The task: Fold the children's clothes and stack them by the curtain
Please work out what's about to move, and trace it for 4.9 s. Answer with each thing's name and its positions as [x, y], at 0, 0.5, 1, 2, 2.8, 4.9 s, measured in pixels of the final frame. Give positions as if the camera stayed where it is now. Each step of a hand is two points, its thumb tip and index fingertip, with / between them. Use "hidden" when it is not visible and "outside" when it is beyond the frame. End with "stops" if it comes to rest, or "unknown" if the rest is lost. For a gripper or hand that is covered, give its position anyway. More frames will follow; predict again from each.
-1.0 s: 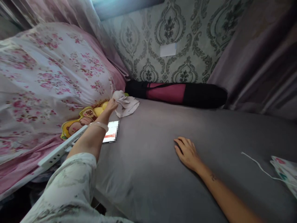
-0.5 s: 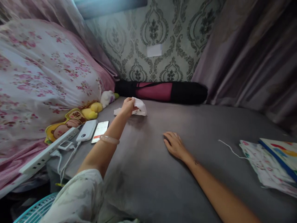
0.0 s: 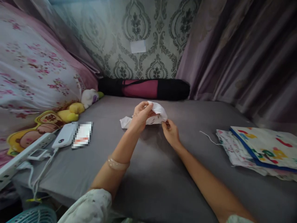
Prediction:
white long-sleeved child's shirt: [154, 115] [155, 118] [161, 135] [165, 135] [164, 132] [161, 91]
left hand: [153, 103]/[150, 105] [138, 98]/[139, 103] [153, 119]/[151, 115] [150, 117]/[149, 120] [141, 115]/[144, 114] [135, 66]/[135, 67]
right hand: [162, 122]/[162, 120] [173, 111]/[167, 112] [174, 116]/[174, 119] [181, 118]/[178, 119] [186, 117]/[178, 114] [193, 62]/[190, 68]

